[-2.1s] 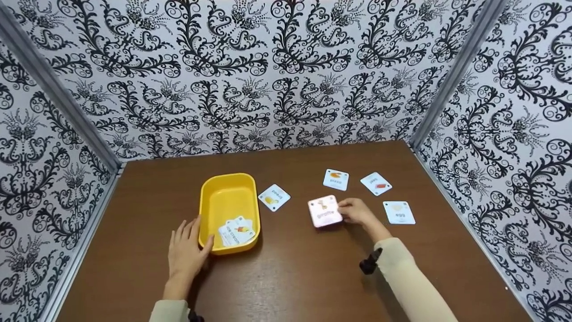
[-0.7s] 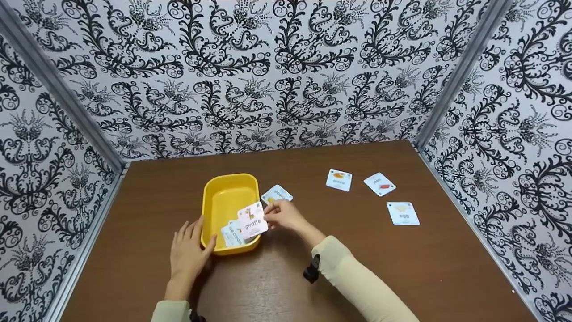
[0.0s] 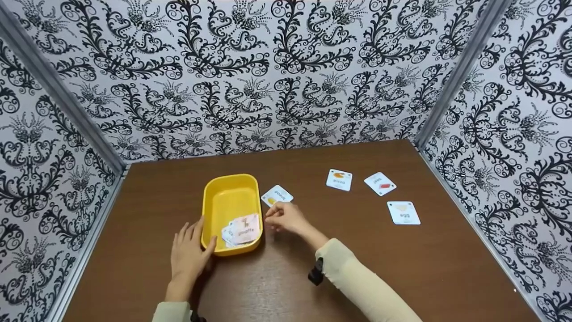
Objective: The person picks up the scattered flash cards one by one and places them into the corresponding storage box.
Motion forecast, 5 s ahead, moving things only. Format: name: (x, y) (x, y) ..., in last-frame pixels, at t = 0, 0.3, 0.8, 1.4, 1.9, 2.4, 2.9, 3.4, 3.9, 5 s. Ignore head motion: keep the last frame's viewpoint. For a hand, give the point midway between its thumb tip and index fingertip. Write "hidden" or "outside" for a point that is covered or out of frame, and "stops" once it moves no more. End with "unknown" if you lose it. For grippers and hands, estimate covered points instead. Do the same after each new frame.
egg flash card: (404, 213) (404, 213) (404, 213) (404, 213) (404, 213) (404, 213) (402, 213) (403, 215) (401, 219) (373, 223)
right hand: (268, 222) (279, 221) (301, 218) (331, 209) (363, 205) (395, 205) (410, 214) (409, 224) (411, 225) (386, 223)

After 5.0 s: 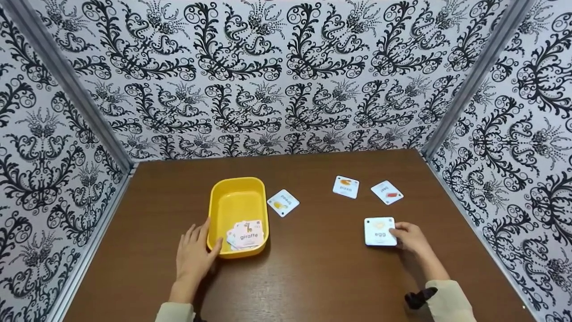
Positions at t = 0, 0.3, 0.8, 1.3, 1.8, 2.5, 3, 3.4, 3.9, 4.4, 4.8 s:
egg flash card: (380, 232) (367, 232) (330, 231) (298, 230) (280, 225) (259, 228) (248, 234) stops
bread flash card: (283, 203) (283, 203) (283, 203) (283, 203) (283, 203) (283, 203) (283, 203) (283, 203) (283, 203) (284, 203) (293, 215)
right hand: (393, 232) (379, 233) (342, 230) (310, 229) (293, 224) (272, 225) (271, 228) (276, 226) (289, 216) (293, 219) (301, 225)

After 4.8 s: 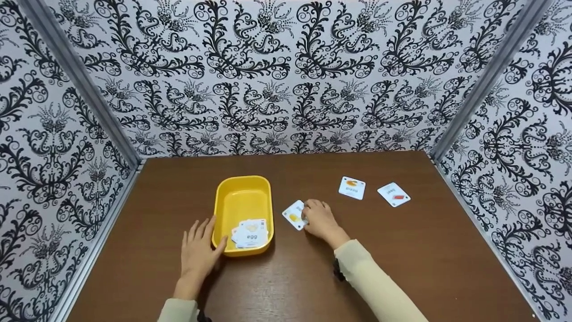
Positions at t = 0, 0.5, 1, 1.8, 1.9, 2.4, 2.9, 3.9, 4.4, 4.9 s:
bread flash card: (298, 215) (302, 223) (304, 226) (309, 226) (309, 225) (305, 219) (291, 208) (266, 225) (253, 233) (253, 233)
right hand: (306, 225) (306, 224) (307, 224) (313, 228) (313, 227) (317, 212) (307, 207) (277, 220) (281, 223) (291, 221)

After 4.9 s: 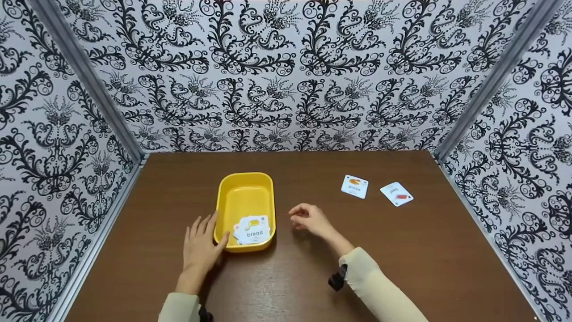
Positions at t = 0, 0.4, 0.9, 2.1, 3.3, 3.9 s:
right hand: (293, 219) (308, 217) (339, 215) (395, 211) (404, 210) (403, 211)

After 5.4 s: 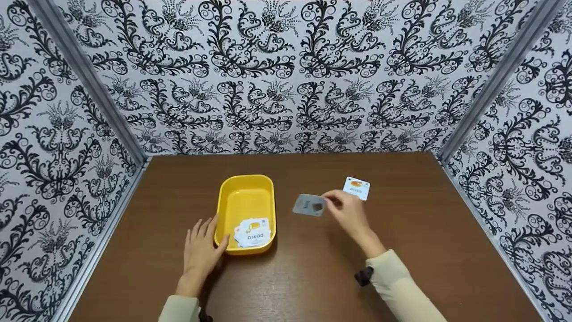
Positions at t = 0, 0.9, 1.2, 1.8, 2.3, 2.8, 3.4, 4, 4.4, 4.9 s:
beef flash card: (309, 205) (259, 234) stops
right hand: (325, 201) (266, 226) (266, 232) (269, 232) (286, 222) (315, 213) (351, 201) (366, 192) (367, 192) (365, 199)

